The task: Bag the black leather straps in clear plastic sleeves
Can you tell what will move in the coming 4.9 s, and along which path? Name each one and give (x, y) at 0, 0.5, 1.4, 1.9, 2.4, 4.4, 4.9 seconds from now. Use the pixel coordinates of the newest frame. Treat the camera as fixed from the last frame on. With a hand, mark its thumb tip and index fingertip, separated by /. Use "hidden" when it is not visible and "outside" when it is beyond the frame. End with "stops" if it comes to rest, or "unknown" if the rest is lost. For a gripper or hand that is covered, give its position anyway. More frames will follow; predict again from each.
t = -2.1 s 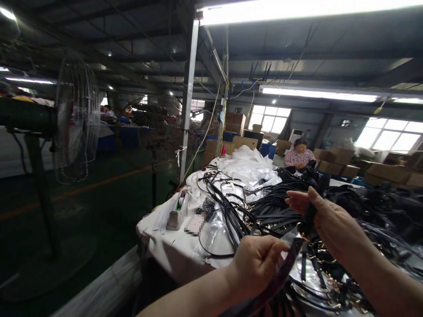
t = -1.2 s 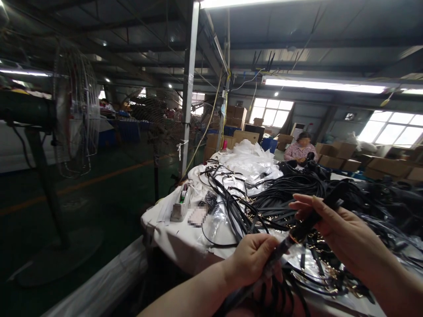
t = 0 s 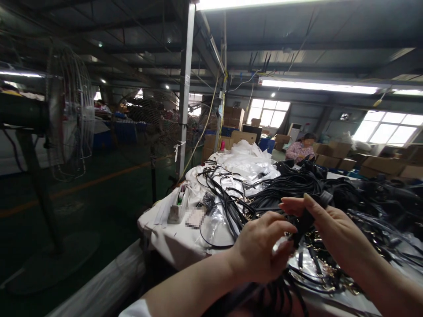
black leather strap with gold clasps: (296, 233) (299, 227) (302, 223) (318, 207) (309, 205) outside (295, 310)
clear plastic sleeve: (251, 289) (245, 293) (288, 246) (270, 269) (261, 272) outside (295, 306)
left hand: (292, 248)/(299, 238) (293, 247)/(291, 247) (295, 224)/(296, 249) (313, 196)/(315, 220) (306, 192)/(308, 215) outside/(225, 313) outside/(263, 316)
right hand: (301, 196)/(283, 204) (301, 200)/(284, 206) (330, 172)/(300, 183) (339, 153)/(310, 172) (334, 163)/(301, 173) outside (305, 312)/outside

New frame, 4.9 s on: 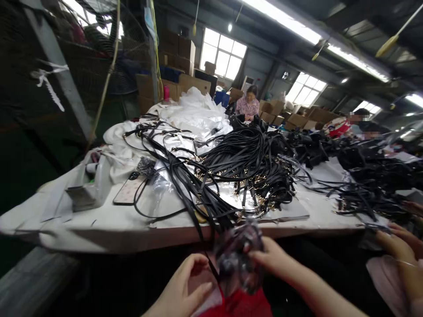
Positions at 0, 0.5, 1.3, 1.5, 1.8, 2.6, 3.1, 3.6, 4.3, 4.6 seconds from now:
black leather strap with gold clasps: (239, 257) (296, 174) hidden hidden hidden hidden hidden hidden hidden hidden
clear plastic sleeve: (239, 254) (295, 172) hidden hidden hidden hidden hidden hidden hidden hidden
clear plastic sleeve: hidden hidden hidden hidden hidden (168, 188) (151, 250) (115, 291) hidden hidden
bunch of black leather straps: (187, 185) (187, 185) (180, 185) (183, 188) (181, 187) (182, 192) stops
left hand: (212, 284)/(211, 269) (206, 298)/(204, 290) (183, 313)/(185, 306) stops

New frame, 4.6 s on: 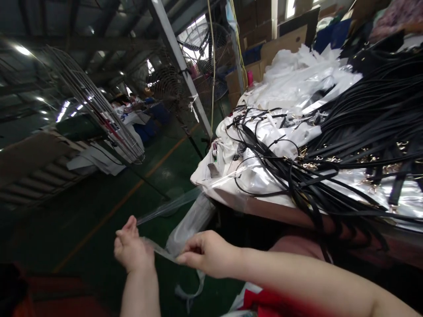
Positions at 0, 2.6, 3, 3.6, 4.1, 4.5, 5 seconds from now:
clear plastic sleeve: (147, 240) hidden (231, 239) (246, 236) (262, 228) (267, 237) (269, 239)
right hand: (178, 259)/(183, 259) (249, 239)/(244, 219) (256, 254)/(261, 256) (269, 244)/(262, 253) (269, 237)/(270, 229) (269, 231)/(275, 241) (274, 233)/(280, 240)

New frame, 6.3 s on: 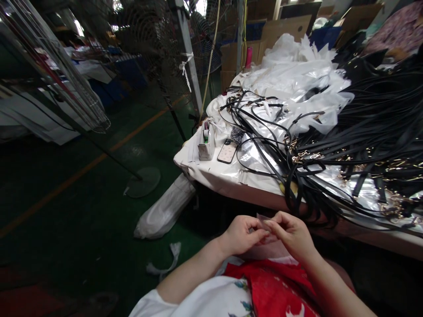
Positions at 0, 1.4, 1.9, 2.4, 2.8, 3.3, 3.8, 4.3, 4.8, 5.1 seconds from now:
clear plastic sleeve: (264, 227) (269, 234) (271, 232) (270, 232) (269, 229) (270, 237) (269, 233) (262, 233) (270, 237) (269, 233)
black leather strap with gold clasps: hidden hidden hidden hidden hidden (291, 196) (283, 192) (310, 179) (310, 186) (290, 199)
left hand: (270, 233)/(268, 241) (277, 239)/(274, 239) (279, 238)/(275, 244) (276, 232)/(271, 241) (272, 227)/(267, 235) (271, 230)/(267, 236) (273, 233)/(271, 232) (262, 232)/(258, 238) (271, 232)/(268, 235) (271, 236)/(268, 239)
right hand: (266, 221)/(273, 233) (267, 226)/(277, 237) (267, 224)/(274, 234) (272, 224)/(279, 231) (274, 226)/(270, 212) (288, 207)/(289, 212) (281, 187)/(282, 192) (409, 146)/(387, 153) (331, 164)/(319, 168) (299, 188)/(293, 193)

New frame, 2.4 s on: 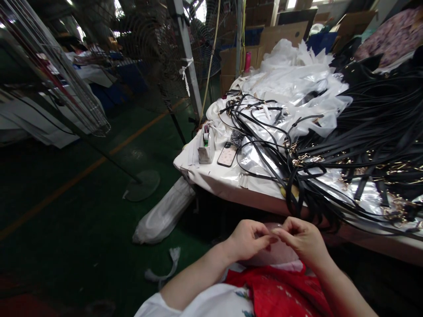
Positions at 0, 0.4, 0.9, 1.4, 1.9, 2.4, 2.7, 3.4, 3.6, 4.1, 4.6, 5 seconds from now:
clear plastic sleeve: (272, 238) (271, 234) (272, 243) (271, 239) (264, 240) (273, 243) (271, 240) (257, 227) (259, 229) (260, 231) (266, 232) (262, 228)
black leather strap with gold clasps: hidden hidden (293, 200) (284, 196) (312, 184) (312, 191) (291, 204) (309, 208) (312, 216) (306, 222) (300, 218) (295, 222)
left hand: (278, 238)/(273, 248) (273, 233)/(269, 241) (273, 236)/(269, 242) (275, 239)/(273, 238) (264, 239)/(260, 245) (273, 239)/(270, 242) (273, 243)/(270, 245) (256, 228)/(255, 230) (256, 230)/(256, 231) (257, 230)/(259, 233) (266, 227)/(270, 240) (263, 223)/(266, 236)
right hand: (273, 229)/(281, 237) (276, 231)/(272, 216) (289, 212)/(291, 216) (282, 191)/(283, 196) (412, 150)/(389, 157) (333, 168)/(321, 172) (301, 192)/(294, 198) (355, 198)/(337, 197) (364, 201)/(346, 203) (342, 206)/(326, 206) (295, 210)/(282, 209) (319, 198)/(301, 196)

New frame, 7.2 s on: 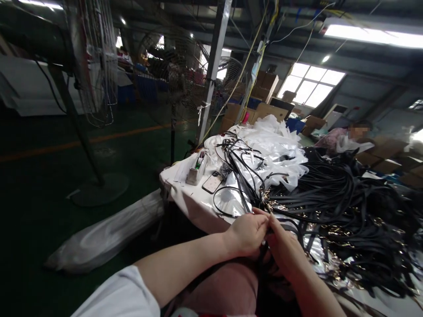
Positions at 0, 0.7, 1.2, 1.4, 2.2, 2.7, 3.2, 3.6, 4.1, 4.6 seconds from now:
clear plastic sleeve: (263, 241) (257, 242) (261, 245) (263, 243) (277, 217) (288, 225) (283, 239) (270, 234) (272, 222) (276, 221)
black leather strap with gold clasps: (268, 232) (267, 233) (266, 237) (267, 233) (293, 208) (317, 207) (309, 215) (309, 202) (315, 179) (334, 174)
left hand: (271, 222)/(269, 235) (261, 224)/(260, 236) (264, 226)/(260, 242) (266, 219)/(266, 232) (287, 199)/(278, 216) (317, 199)/(298, 217) (317, 202)/(307, 224) (319, 188)/(314, 209) (322, 163)/(318, 183) (347, 155)/(330, 179)
right hand: (276, 214)/(260, 211) (275, 220)/(260, 216) (275, 216)/(258, 213) (277, 217)/(261, 213) (323, 198)/(307, 190) (368, 173)/(323, 176) (321, 196)/(297, 185) (351, 174)/(315, 166) (369, 151)/(332, 151) (383, 130)/(335, 137)

